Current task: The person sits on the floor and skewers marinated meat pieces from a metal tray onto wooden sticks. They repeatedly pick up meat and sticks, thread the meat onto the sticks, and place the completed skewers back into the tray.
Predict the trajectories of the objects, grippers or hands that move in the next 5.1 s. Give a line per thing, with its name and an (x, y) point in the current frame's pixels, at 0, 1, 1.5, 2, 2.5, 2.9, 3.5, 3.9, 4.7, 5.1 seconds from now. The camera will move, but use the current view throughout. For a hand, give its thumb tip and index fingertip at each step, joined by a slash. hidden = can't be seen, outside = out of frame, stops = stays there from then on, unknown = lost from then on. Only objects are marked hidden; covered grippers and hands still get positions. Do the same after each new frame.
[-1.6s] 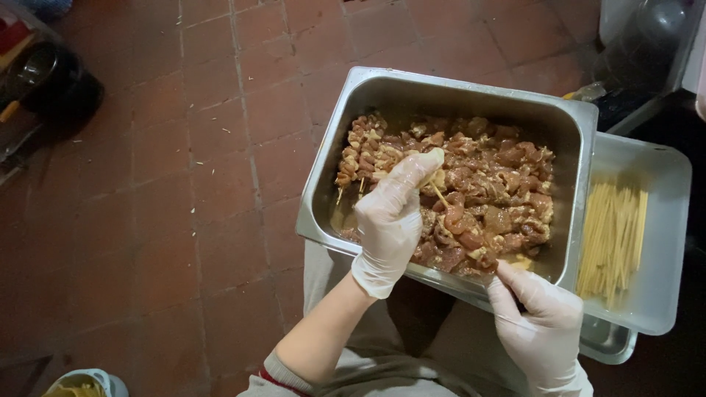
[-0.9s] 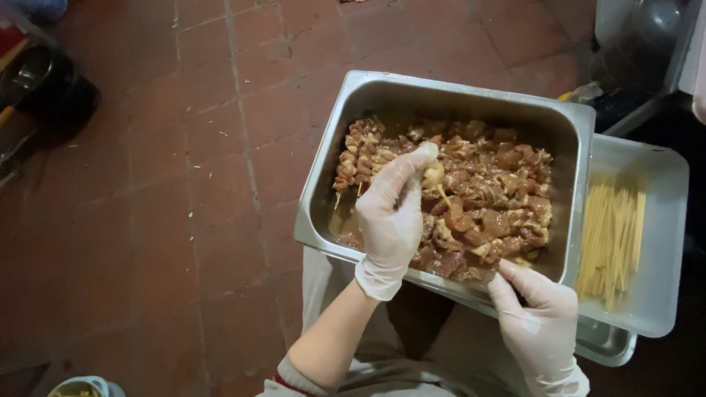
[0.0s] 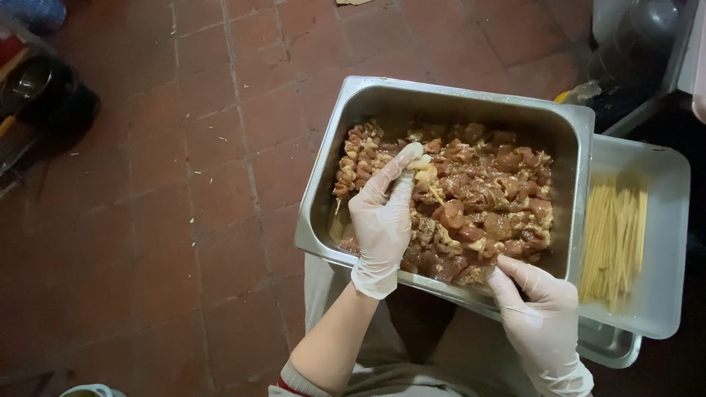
wooden skewer with meat: (459, 223) (460, 222) (459, 222) (468, 214) (466, 213) (466, 210) (452, 217) (461, 218) (457, 216) (476, 212)
left hand: (413, 172)/(411, 148) (424, 181)/(427, 156) (427, 164)/(439, 183) (457, 181)/(480, 173) (464, 176)/(496, 176) (474, 192)/(469, 145) (465, 200)/(467, 178) (475, 191)/(474, 169) (454, 190)/(484, 182) (446, 161)/(479, 152)
right hand: (491, 273)/(496, 259) (493, 267)/(489, 268) (484, 266)/(484, 258) (482, 252)/(475, 266) (473, 245)/(475, 266) (473, 252)/(469, 246) (453, 254)/(456, 253) (459, 251)/(462, 255) (460, 256)/(462, 261) (485, 256)/(480, 263)

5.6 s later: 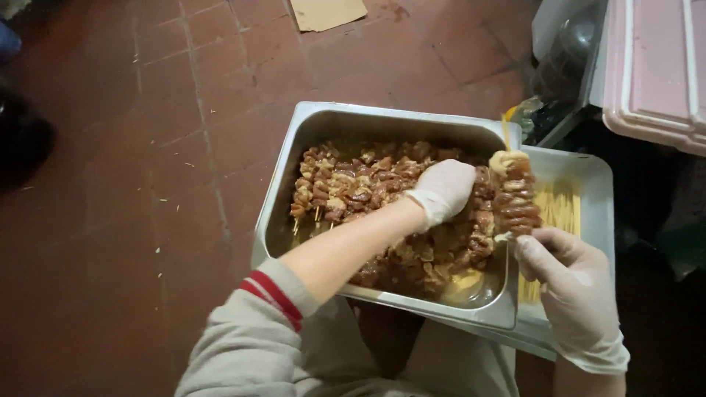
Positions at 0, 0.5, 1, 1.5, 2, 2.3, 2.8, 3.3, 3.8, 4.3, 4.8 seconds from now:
wooden skewer with meat: (515, 198) (505, 221) (525, 231) (495, 231) (443, 232) (441, 242) (436, 250) (442, 235) (440, 244) (435, 246) (428, 242)
pale fatty meat piece: hidden hidden hidden (431, 212) (399, 188) (403, 188) (375, 182) (401, 198) (381, 194) stops
left hand: (462, 181)/(464, 188) (383, 207)/(378, 211) (460, 182)/(453, 186) (417, 198)/(437, 189) (386, 188)/(396, 177) (394, 191)/(402, 183) (379, 192)/(386, 184) (393, 230)/(411, 193) (379, 204)/(385, 193) (374, 198)/(382, 189) (365, 195)/(376, 182)
right hand: (522, 238)/(519, 252) (511, 266)/(509, 274) (530, 275)/(531, 283) (504, 277)/(503, 298) (462, 276)/(459, 284) (460, 283)/(459, 288) (470, 290)/(472, 298) (462, 271)/(465, 286) (465, 283)/(465, 288) (465, 283)/(465, 283) (459, 278)/(459, 278)

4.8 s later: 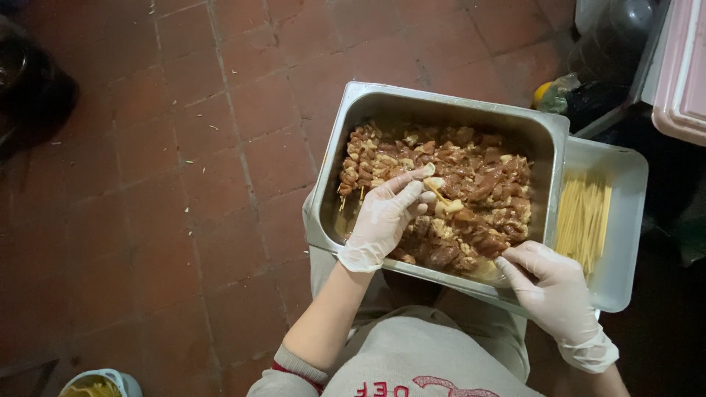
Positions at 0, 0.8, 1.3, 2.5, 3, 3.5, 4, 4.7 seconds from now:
wooden skewer with meat: (472, 228) (462, 226) (457, 225) (465, 221) (463, 225) (460, 223) stops
pale fatty meat piece: (430, 184) (422, 178) (418, 175) (415, 178) (415, 177) (421, 172) stops
left hand: (419, 184)/(427, 170) (421, 186)/(418, 169) (416, 183)/(412, 169) (414, 185)/(409, 172) (415, 186)/(414, 174) (418, 181)/(417, 162) stops
right hand: (500, 262)/(500, 262) (483, 262)/(480, 256) (478, 263)/(476, 254) (493, 254)/(490, 242) (488, 259)/(484, 251) (480, 259)/(475, 259) (480, 255)/(477, 244) (483, 254)/(479, 246)

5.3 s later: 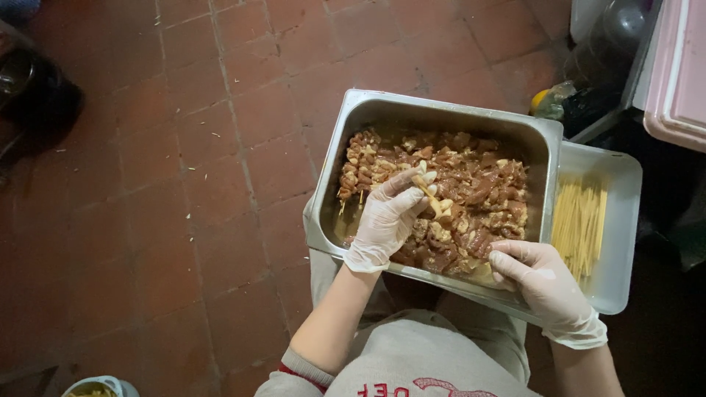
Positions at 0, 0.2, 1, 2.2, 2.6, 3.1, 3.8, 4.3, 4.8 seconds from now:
wooden skewer with meat: (463, 228) (458, 226) (459, 221) (459, 229) (460, 219) (446, 220) (438, 221) (441, 213) (448, 215)
pale fatty meat piece: (420, 180) (416, 180) (413, 173) (443, 182) (446, 167) (412, 178) (412, 181) (421, 180) (441, 181)
left hand: (418, 193)/(416, 171) (416, 188)/(415, 171) (418, 183)/(418, 169) (441, 187)/(442, 170) (437, 180)/(437, 156) (404, 168)/(416, 165) (417, 167)/(420, 165) (409, 167)/(419, 175) (459, 187)/(461, 177)
right hand: (488, 254)/(499, 277) (486, 257)/(480, 254) (483, 257)/(480, 246) (480, 267)/(471, 262) (478, 255)/(470, 252) (463, 253)/(462, 246) (449, 251)/(449, 244) (457, 237)/(452, 232) (455, 239)/(452, 234)

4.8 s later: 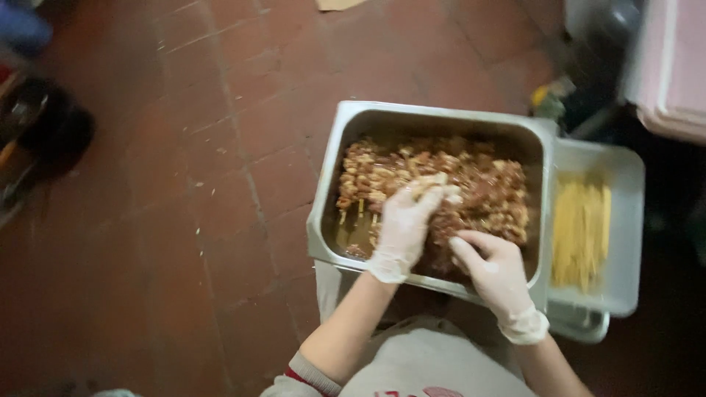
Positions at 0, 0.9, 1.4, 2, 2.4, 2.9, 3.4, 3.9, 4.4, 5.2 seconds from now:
wooden skewer with meat: (445, 218) (552, 208) (522, 212) (471, 221) (461, 224) (454, 220) (461, 208) (454, 230) (459, 224) (456, 221)
pale fatty meat piece: (435, 185) (556, 174) (515, 184) (457, 198) (447, 203) (441, 195) (449, 183) (436, 211) (440, 205) (438, 201)
reddish lean meat piece: hidden hidden (482, 167) (431, 179) (416, 171) (415, 191) (440, 156) (408, 180) stops
left hand: (452, 191)/(454, 180) (507, 183)/(510, 187) (459, 173)/(491, 156) (426, 172)/(425, 169) (427, 174)/(415, 152) (429, 183)/(421, 160) (414, 177)/(434, 198) (420, 178)/(432, 173) (411, 167)/(425, 171) (434, 182)/(434, 177)
right hand: (454, 242)/(451, 236) (559, 243)/(550, 244) (528, 251)/(522, 254) (492, 259)/(492, 255) (484, 260)/(478, 261) (472, 249)/(467, 248) (478, 243)/(472, 242) (480, 262)/(476, 259) (484, 258)/(481, 252) (475, 254)/(477, 250)

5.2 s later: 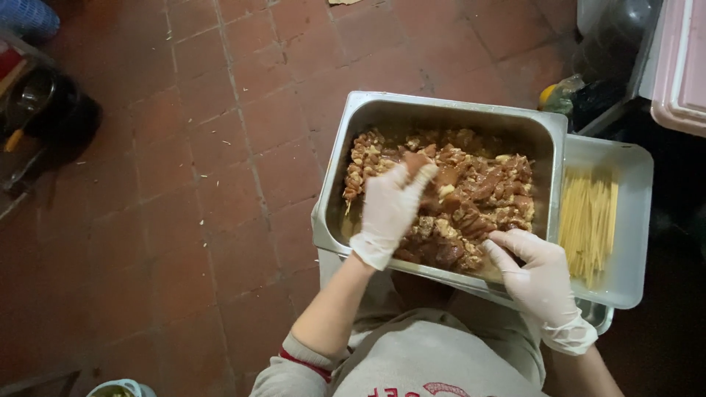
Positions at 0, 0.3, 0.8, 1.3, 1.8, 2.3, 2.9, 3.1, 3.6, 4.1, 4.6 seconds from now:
wooden skewer with meat: (463, 212) (465, 214) (461, 212) (459, 211) (459, 204) (453, 206) (440, 205) (442, 203) (434, 200) stops
left hand: (443, 171)/(442, 166) (415, 162)/(423, 172) (415, 160)/(431, 173) (417, 157)/(419, 145) (407, 152)/(413, 142) (407, 152)/(414, 146) (439, 169)/(440, 157) (443, 170)/(439, 175) (382, 137)/(425, 131) (426, 156)/(436, 152) (432, 163)/(441, 160)
right hand: (482, 245)/(483, 241) (495, 251)/(491, 243) (495, 249)/(492, 243) (491, 247)/(486, 239) (483, 243)/(483, 237) (478, 242)/(476, 243) (449, 240)/(449, 237) (449, 234)/(450, 236) (450, 233)/(450, 237) (454, 231)/(451, 233) (446, 233)/(445, 229)

